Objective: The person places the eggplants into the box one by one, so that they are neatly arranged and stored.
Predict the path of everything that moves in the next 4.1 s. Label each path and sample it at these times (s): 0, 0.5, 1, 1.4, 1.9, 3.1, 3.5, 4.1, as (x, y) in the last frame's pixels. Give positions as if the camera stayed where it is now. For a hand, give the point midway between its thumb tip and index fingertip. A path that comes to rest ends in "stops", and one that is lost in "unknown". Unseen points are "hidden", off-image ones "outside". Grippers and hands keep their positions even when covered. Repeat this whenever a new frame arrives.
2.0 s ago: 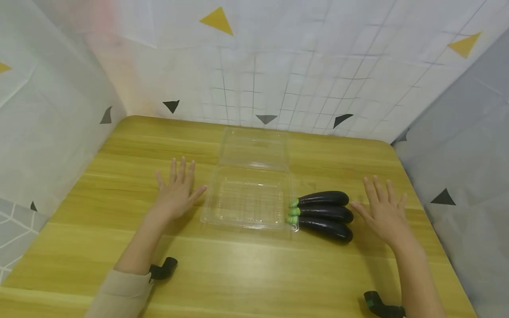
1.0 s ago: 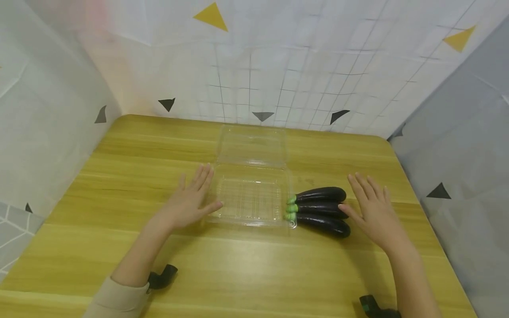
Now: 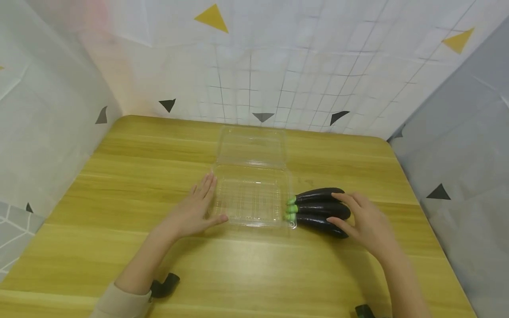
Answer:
dark purple eggplant with green stem: (321, 224) (321, 224) (319, 225) (324, 226) (343, 224) (313, 184) (298, 182) (283, 179)
right hand: (336, 209) (331, 225) (332, 229) (338, 230) (359, 229) (329, 189) (313, 186) (299, 183)

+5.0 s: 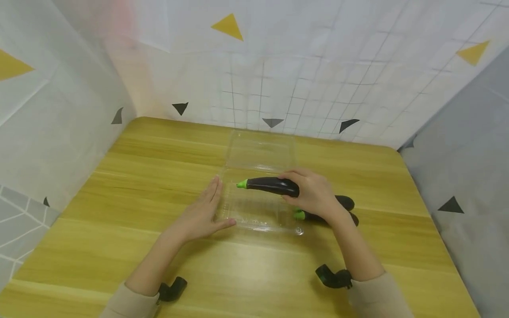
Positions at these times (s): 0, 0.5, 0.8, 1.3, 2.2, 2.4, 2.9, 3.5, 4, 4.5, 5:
dark purple eggplant with green stem: (270, 185) (259, 185) (256, 186) (254, 190) (256, 189) stops
right hand: (285, 188) (275, 187) (272, 188) (269, 191) (271, 190) (274, 191) (287, 193) (306, 197) (325, 204) (336, 209) (339, 213)

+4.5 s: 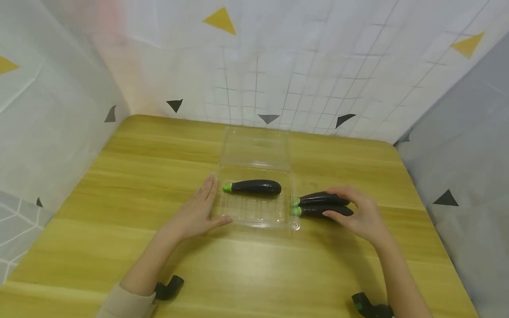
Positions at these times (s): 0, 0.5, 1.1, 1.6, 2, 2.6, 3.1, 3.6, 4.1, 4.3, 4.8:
dark purple eggplant with green stem: (322, 211) (322, 211) (324, 210) (323, 210) (323, 213) (340, 205) (330, 195) (312, 189) (294, 187) (288, 185) (262, 187)
right hand: (332, 204) (335, 209) (336, 212) (334, 214) (336, 216) (355, 212) (344, 201) (326, 196) (309, 192) (303, 191) (280, 193)

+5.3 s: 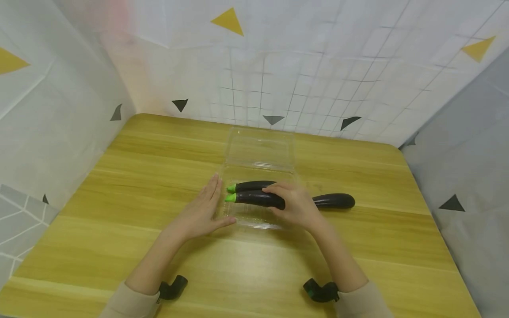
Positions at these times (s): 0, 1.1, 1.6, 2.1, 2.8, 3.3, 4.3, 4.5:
right hand: (271, 200) (269, 204) (268, 206) (271, 206) (305, 196) (322, 198) (334, 197) (335, 197)

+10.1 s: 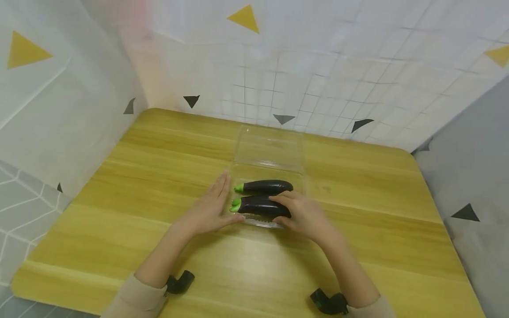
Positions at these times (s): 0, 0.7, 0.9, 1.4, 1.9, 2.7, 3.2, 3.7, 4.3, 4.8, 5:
left hand: (242, 197) (241, 197) (241, 197) (241, 197) (241, 197) (244, 170) (246, 162) (241, 159) (242, 156) (242, 153) (240, 152)
right hand: (277, 210) (274, 210) (273, 210) (279, 207) (294, 186) (299, 184) (304, 178) (307, 173) (306, 169) stops

